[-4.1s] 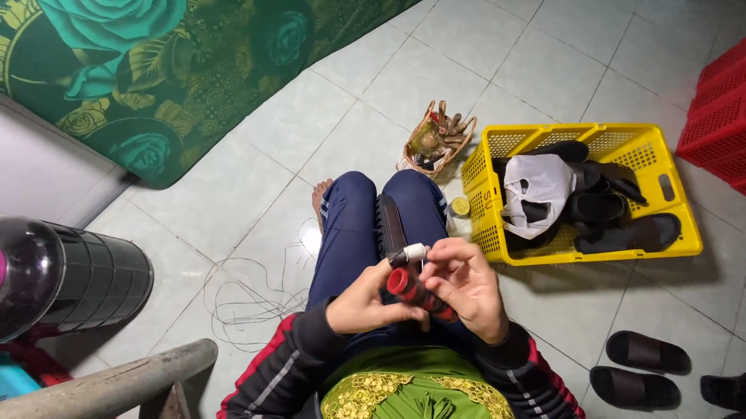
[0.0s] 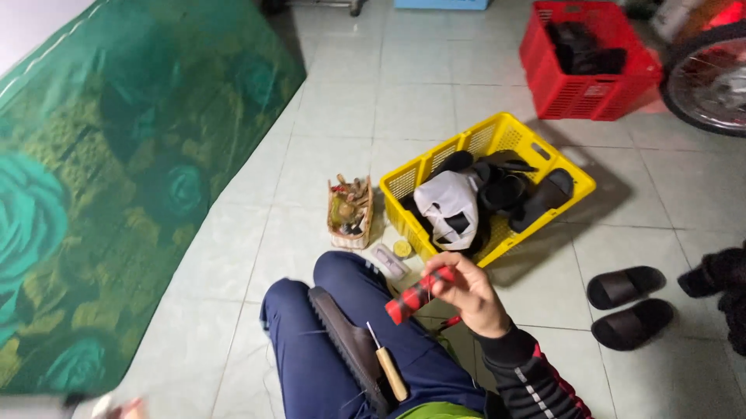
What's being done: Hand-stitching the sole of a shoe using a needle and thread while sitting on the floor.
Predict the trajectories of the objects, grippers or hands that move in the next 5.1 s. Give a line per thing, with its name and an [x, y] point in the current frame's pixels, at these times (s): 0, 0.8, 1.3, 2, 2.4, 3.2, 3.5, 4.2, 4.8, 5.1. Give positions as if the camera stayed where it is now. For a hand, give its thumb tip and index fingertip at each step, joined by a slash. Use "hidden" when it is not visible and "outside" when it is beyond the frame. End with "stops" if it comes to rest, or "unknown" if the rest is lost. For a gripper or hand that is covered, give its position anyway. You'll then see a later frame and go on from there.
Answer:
red thread spool: [421, 293] [358, 353] [454, 277] [377, 329] [378, 328] [396, 354] [393, 388] [464, 269] [385, 339] [402, 329]
right hand: [436, 285]/[432, 264] [376, 360]/[372, 330] [484, 289]/[479, 265] [400, 335]/[406, 308] [401, 338]/[405, 311] [416, 356]/[409, 324] [410, 383]/[403, 358] [486, 266]/[482, 251] [411, 343]/[414, 316] [427, 328]/[420, 303]

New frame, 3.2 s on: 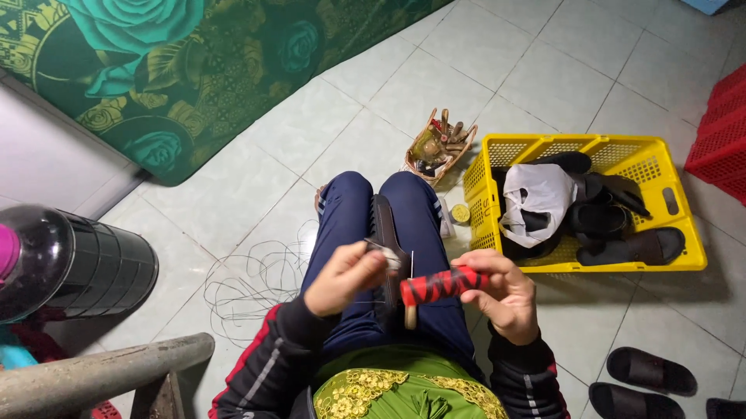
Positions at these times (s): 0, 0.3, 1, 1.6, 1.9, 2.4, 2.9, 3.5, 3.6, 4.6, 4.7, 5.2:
red thread spool: [444, 285] [430, 309] [546, 254] [439, 267] [460, 269] [548, 250] [508, 262] [431, 271] [434, 277] [491, 257] [508, 249] [513, 256]
long black thread: [256, 290] [262, 285] [260, 285] [245, 295] [249, 298] [259, 281] [287, 279] [252, 294] [251, 294] [261, 287] [258, 288] [255, 290]
left hand: [384, 256]/[387, 277] [343, 234]/[358, 251] [82, 224]/[106, 220] [382, 269]/[390, 218] [410, 273]/[410, 285] [158, 229]/[150, 207] [292, 212]/[256, 176] [424, 290]/[425, 260] [428, 295]/[424, 280] [174, 200]/[184, 200] [128, 210]/[142, 207] [169, 221]/[116, 213]
right hand: [462, 297]/[472, 268] [446, 315]/[454, 290] [574, 264]/[577, 248] [462, 285]/[479, 265] [487, 281]/[492, 257] [577, 267]/[583, 248] [539, 286]/[546, 264] [466, 290]/[463, 258] [480, 295]/[479, 245] [526, 275]/[527, 252] [535, 271]/[534, 249] [546, 276]/[548, 254]

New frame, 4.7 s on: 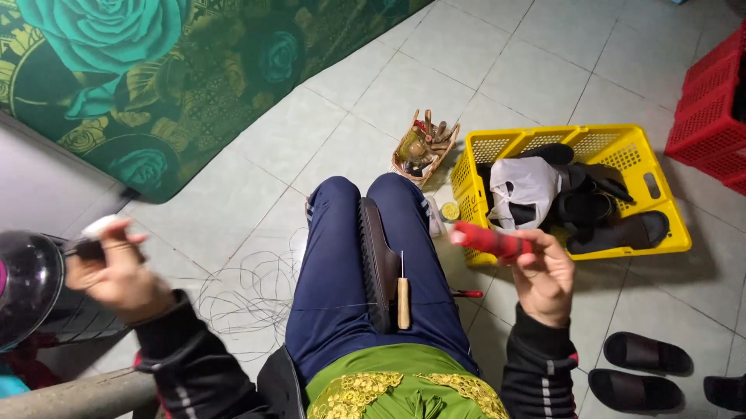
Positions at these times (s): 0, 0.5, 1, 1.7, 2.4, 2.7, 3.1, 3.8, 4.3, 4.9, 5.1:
red thread spool: [493, 242] [497, 248] [440, 260] [476, 241] [441, 254] [469, 246] [524, 239] [436, 256] [497, 248] [538, 229] [513, 233]
long black thread: [248, 298] [246, 300] [246, 305] [247, 296] [248, 304] [275, 295] [252, 297] [250, 300] [254, 291] [246, 299] [253, 279]
left hand: [111, 229]/[125, 225] [155, 237]/[100, 233] [400, 276]/[399, 273] [156, 240]/[103, 241] [401, 277]/[413, 292] [243, 226]/[288, 238] [67, 247]/[66, 252] [413, 282]/[418, 285] [155, 212]/[167, 211] [90, 270]/[23, 292] [157, 237]/[118, 223]
right hand: [520, 261]/[518, 240] [530, 265]/[532, 243] [476, 272]/[474, 247] [506, 259]/[510, 237] [477, 266]/[475, 245] [508, 257]/[501, 236] [553, 259]/[553, 240] [475, 266]/[470, 245] [532, 261]/[533, 243] [570, 251]/[569, 234] [546, 252]/[545, 234]

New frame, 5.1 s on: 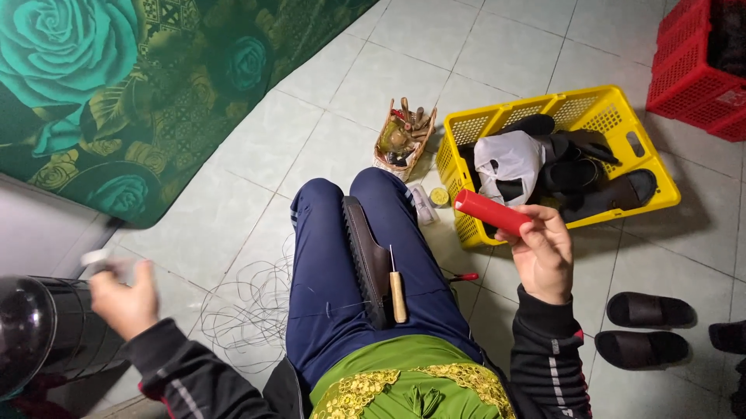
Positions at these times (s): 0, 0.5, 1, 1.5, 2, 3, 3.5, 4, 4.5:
red thread spool: [494, 214] [547, 219] hidden hidden hidden hidden hidden hidden hidden
wooden-handled stitching awl: [397, 291] [397, 291] [397, 291] [397, 291] [427, 284] [414, 290] [420, 297] [409, 306] [402, 307]
brown slide sandal with black sole: [367, 261] [367, 261] [367, 261] [367, 261] [367, 261] [360, 238] [358, 239] [357, 243] [352, 243]
long black thread: [247, 310] [247, 310] [247, 310] [247, 310] [247, 310] [247, 310] [247, 310] [247, 310] [245, 289]
left hand: [139, 266]/[96, 258] [268, 238]/[238, 216] [309, 224]/[285, 195] [322, 187]/[296, 175] [328, 225]/[318, 222] [381, 301]/[353, 248] [383, 305]/[355, 250] [385, 315]/[361, 259] [358, 307]/[369, 298]
right hand: [528, 229]/[526, 212] [554, 218]/[568, 212] [491, 220]/[506, 201] [402, 267]/[396, 257] [413, 284]/[414, 254] [408, 287]/[381, 283] [421, 291]/[383, 286] [400, 313]/[387, 293] [392, 307]/[385, 292]

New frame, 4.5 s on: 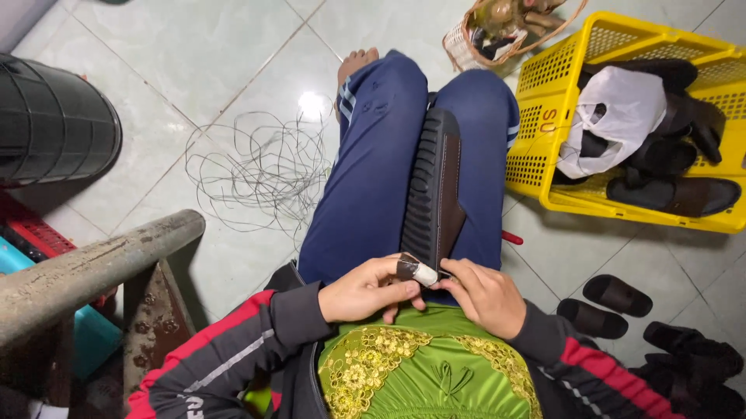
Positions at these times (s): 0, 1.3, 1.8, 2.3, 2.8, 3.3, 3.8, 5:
wooden-handled stitching awl: [450, 277] [471, 279] [469, 288] [474, 291] [477, 288] [461, 282] hidden [470, 269]
brown slide sandal with black sole: [434, 196] [453, 192] [458, 188] [458, 190] [459, 191] [460, 196] [444, 198] [454, 186]
long black thread: [256, 172] [284, 174] [286, 168] [286, 170] [289, 168] [288, 169] [282, 161] [282, 161]
left hand: [419, 285]/[433, 278] [460, 292]/[433, 291] [452, 281]/[432, 279] [458, 288]/[432, 287] [455, 290]/[429, 290] [444, 302]/[416, 297] [422, 275]/[398, 263] [442, 275]/[443, 205]
right hand: [444, 281]/[441, 259] [475, 284]/[465, 271] [450, 293]/[452, 282] [459, 287]/[453, 284] [464, 285]/[462, 279] [473, 285]/[462, 278] [618, 278]/[610, 239] [468, 273]/[451, 249]

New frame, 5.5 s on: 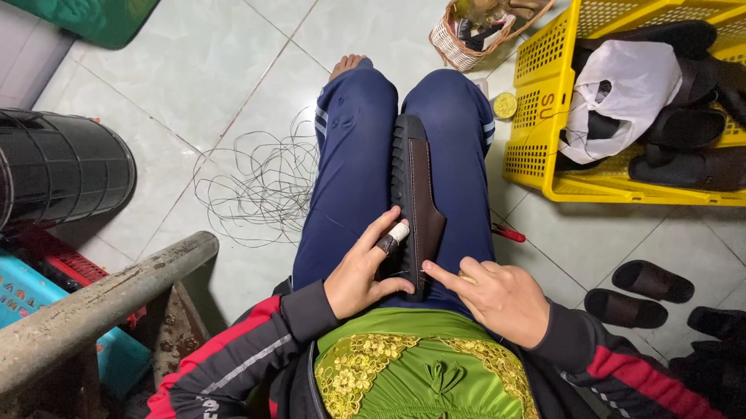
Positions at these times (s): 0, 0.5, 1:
wooden-handled stitching awl: [464, 278] [433, 271] [436, 274]
left hand: [414, 289]/[406, 223] [401, 292]/[384, 287] [404, 281]/[398, 250]
right hand: [463, 280]/[428, 265] [427, 284]/[433, 269] [439, 281]/[431, 263]

